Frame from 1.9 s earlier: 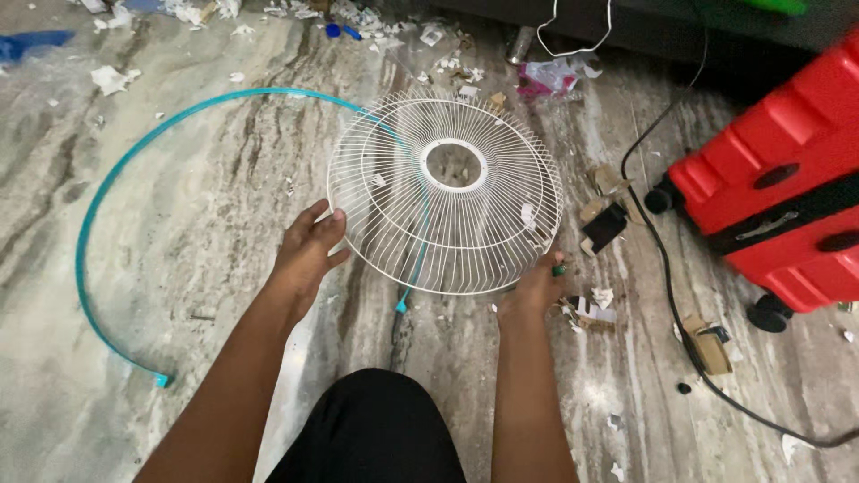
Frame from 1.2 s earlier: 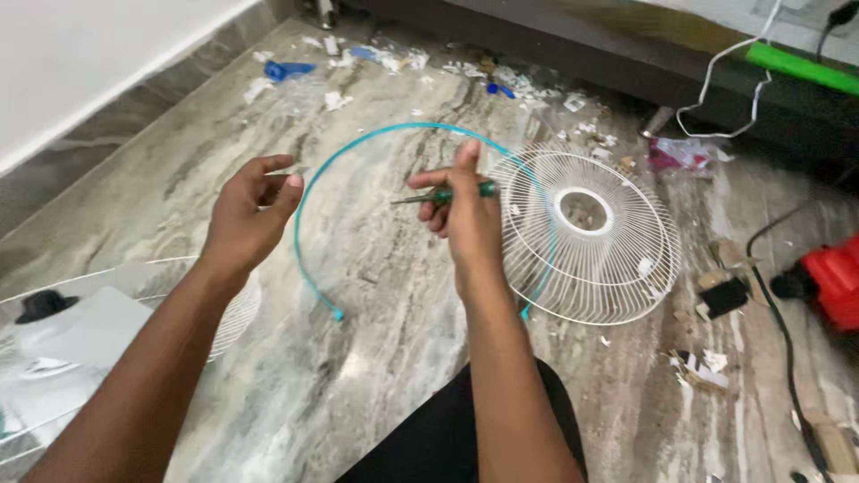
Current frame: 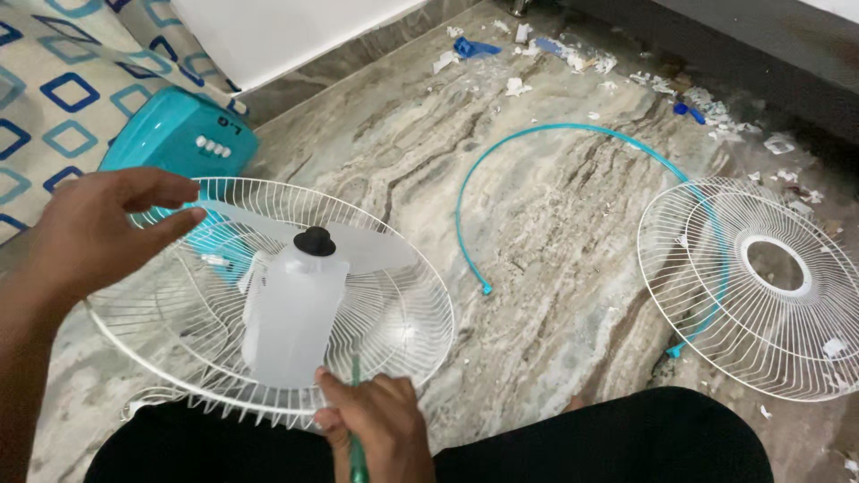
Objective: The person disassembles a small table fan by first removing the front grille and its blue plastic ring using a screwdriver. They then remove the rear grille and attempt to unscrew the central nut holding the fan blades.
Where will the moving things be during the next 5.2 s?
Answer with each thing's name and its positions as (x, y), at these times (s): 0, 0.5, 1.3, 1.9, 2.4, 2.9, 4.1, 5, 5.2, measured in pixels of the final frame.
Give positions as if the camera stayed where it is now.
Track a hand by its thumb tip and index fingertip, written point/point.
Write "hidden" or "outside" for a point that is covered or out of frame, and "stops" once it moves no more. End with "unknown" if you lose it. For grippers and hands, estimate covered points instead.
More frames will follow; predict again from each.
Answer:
green-handled screwdriver: (357, 436) (384, 321) (440, 267) (406, 269) (422, 273) (434, 299) (469, 256) (477, 242) (471, 241)
teal and white table fan: (262, 275) (262, 275) (254, 302) (202, 325) (200, 323) (234, 301) (283, 248) (311, 228) (313, 233)
black blade nut: (314, 241) (314, 241) (307, 259) (184, 299) (188, 296) (231, 281) (281, 215) (321, 188) (319, 195)
left hand: (196, 219)/(181, 194) (182, 255)/(172, 215) (223, 293)/(243, 264) (104, 342)/(140, 283) (6, 339)/outside (26, 320)/(67, 306) (125, 273)/(169, 267) (196, 362)/(178, 333) (170, 352)/(164, 336)
right hand: (322, 413)/(328, 383) (372, 337)/(355, 299) (427, 266)/(427, 259) (367, 268)/(373, 252) (383, 269)/(384, 256) (412, 299)/(410, 298) (454, 272)/(462, 233) (453, 255)/(456, 220) (445, 253)/(446, 224)

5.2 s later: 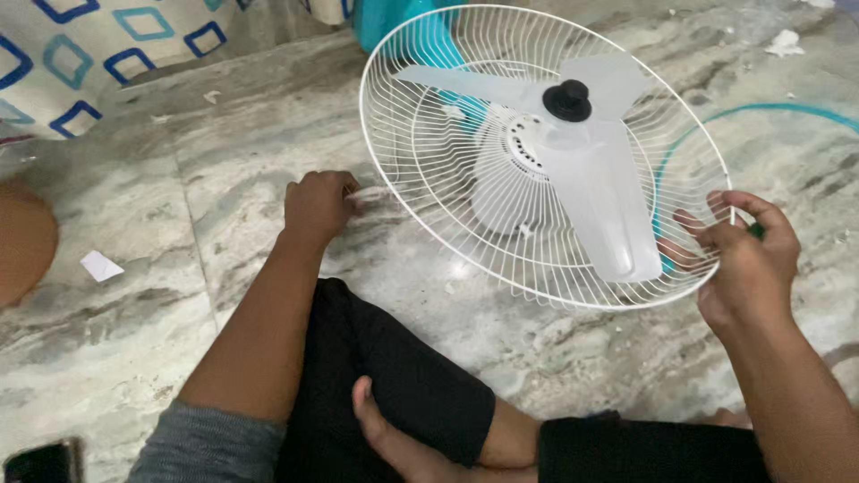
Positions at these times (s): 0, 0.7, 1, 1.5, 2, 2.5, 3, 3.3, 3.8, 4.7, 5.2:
green-handled screwdriver: (754, 231) (740, 239) (734, 259) (675, 282) (712, 271) (667, 291) (707, 275) outside (840, 248) (832, 251) (829, 257)
teal and white table fan: (530, 141) (522, 145) (520, 144) (516, 133) (495, 121) (499, 135) (510, 144) stops
black blade nut: (566, 99) (562, 103) (569, 107) (597, 110) (587, 102) (591, 117) (598, 119) stops
left hand: (348, 204)/(348, 186) (403, 167)/(409, 164) (510, 198)/(503, 185) (489, 211)/(457, 170) (459, 184)/(452, 177) (470, 198)/(461, 187) (569, 297)/(561, 294) (760, 338)/(756, 332) (766, 265)/(778, 253) (774, 264)/(779, 260) (791, 262)/(780, 258)
right hand: (705, 230)/(723, 195) (696, 237)/(719, 197) (691, 256)/(718, 222) (647, 287)/(662, 259) (683, 257)/(672, 262) (650, 301)/(659, 289) (679, 286)/(694, 280) (820, 284)/(851, 282) (802, 262)/(823, 255) (795, 259)/(815, 255) (787, 258)/(810, 255)

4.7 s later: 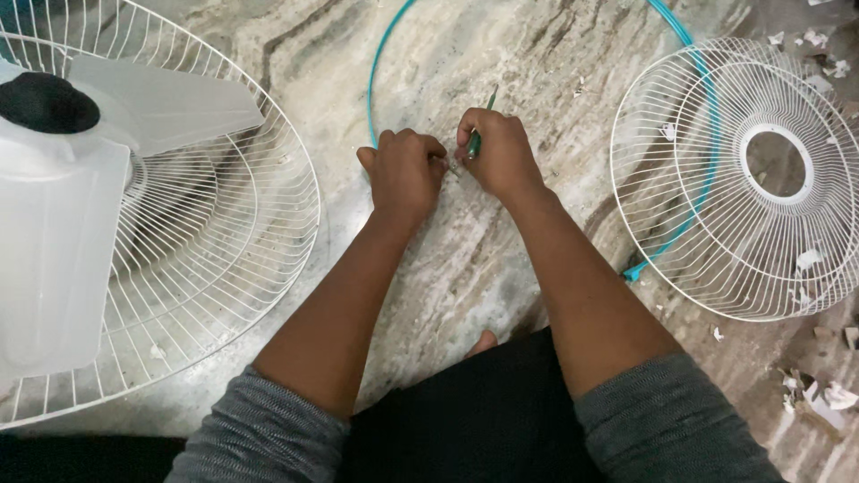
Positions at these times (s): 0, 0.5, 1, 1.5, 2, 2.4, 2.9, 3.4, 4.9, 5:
green-handled screwdriver: (478, 131) (477, 139) (475, 162) (382, 211) (267, 318) (238, 368) outside (141, 295) (142, 269) (143, 265)
teal and white table fan: (94, 195) (94, 195) (94, 195) (94, 195) (94, 195) (19, 182) (50, 273) outside outside outside
black blade nut: (47, 103) (47, 103) (47, 103) (47, 103) (47, 103) (57, 146) (96, 286) (64, 300) (74, 281) (79, 277)
left hand: (439, 167)/(443, 161) (441, 163)/(434, 161) (411, 154)/(395, 148) (239, 210)/(136, 98) outside outside outside (101, 340)/outside (118, 349)/(26, 240) (119, 349)/(33, 237)
right hand: (458, 152)/(466, 142) (449, 155)/(462, 145) (438, 149)/(447, 158) (328, 192)/(338, 187) (211, 325)/(220, 295) (201, 419)/(211, 390) outside (45, 316)/(64, 283) (86, 307)/(66, 255) (95, 295)/(75, 252)

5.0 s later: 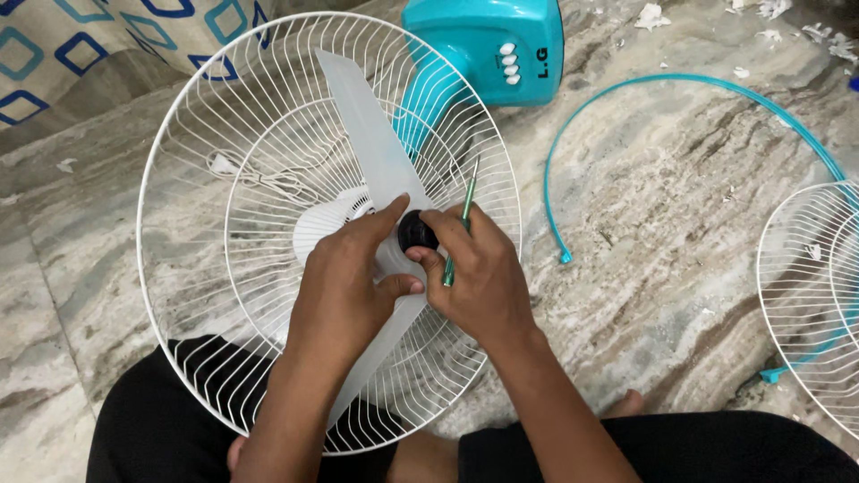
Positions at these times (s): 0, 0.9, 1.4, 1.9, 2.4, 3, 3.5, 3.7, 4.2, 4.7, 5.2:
green-handled screwdriver: (459, 235) (455, 225) (437, 261) (464, 265) (480, 268) (497, 263) (491, 267) stops
black blade nut: (417, 232) (417, 233) (415, 241) (410, 245) (410, 244) (416, 243) stops
left hand: (423, 294)/(406, 195) (405, 292)/(403, 200) (404, 299)/(405, 202) (406, 298)/(405, 227) (410, 297)/(413, 229) (411, 302)/(419, 231) stops
right hand: (416, 249)/(423, 213) (408, 246)/(444, 240) (401, 233)/(436, 280) (422, 267)/(424, 233) (438, 268)/(439, 232) (453, 255)/(457, 230) (450, 255)/(452, 231) stops

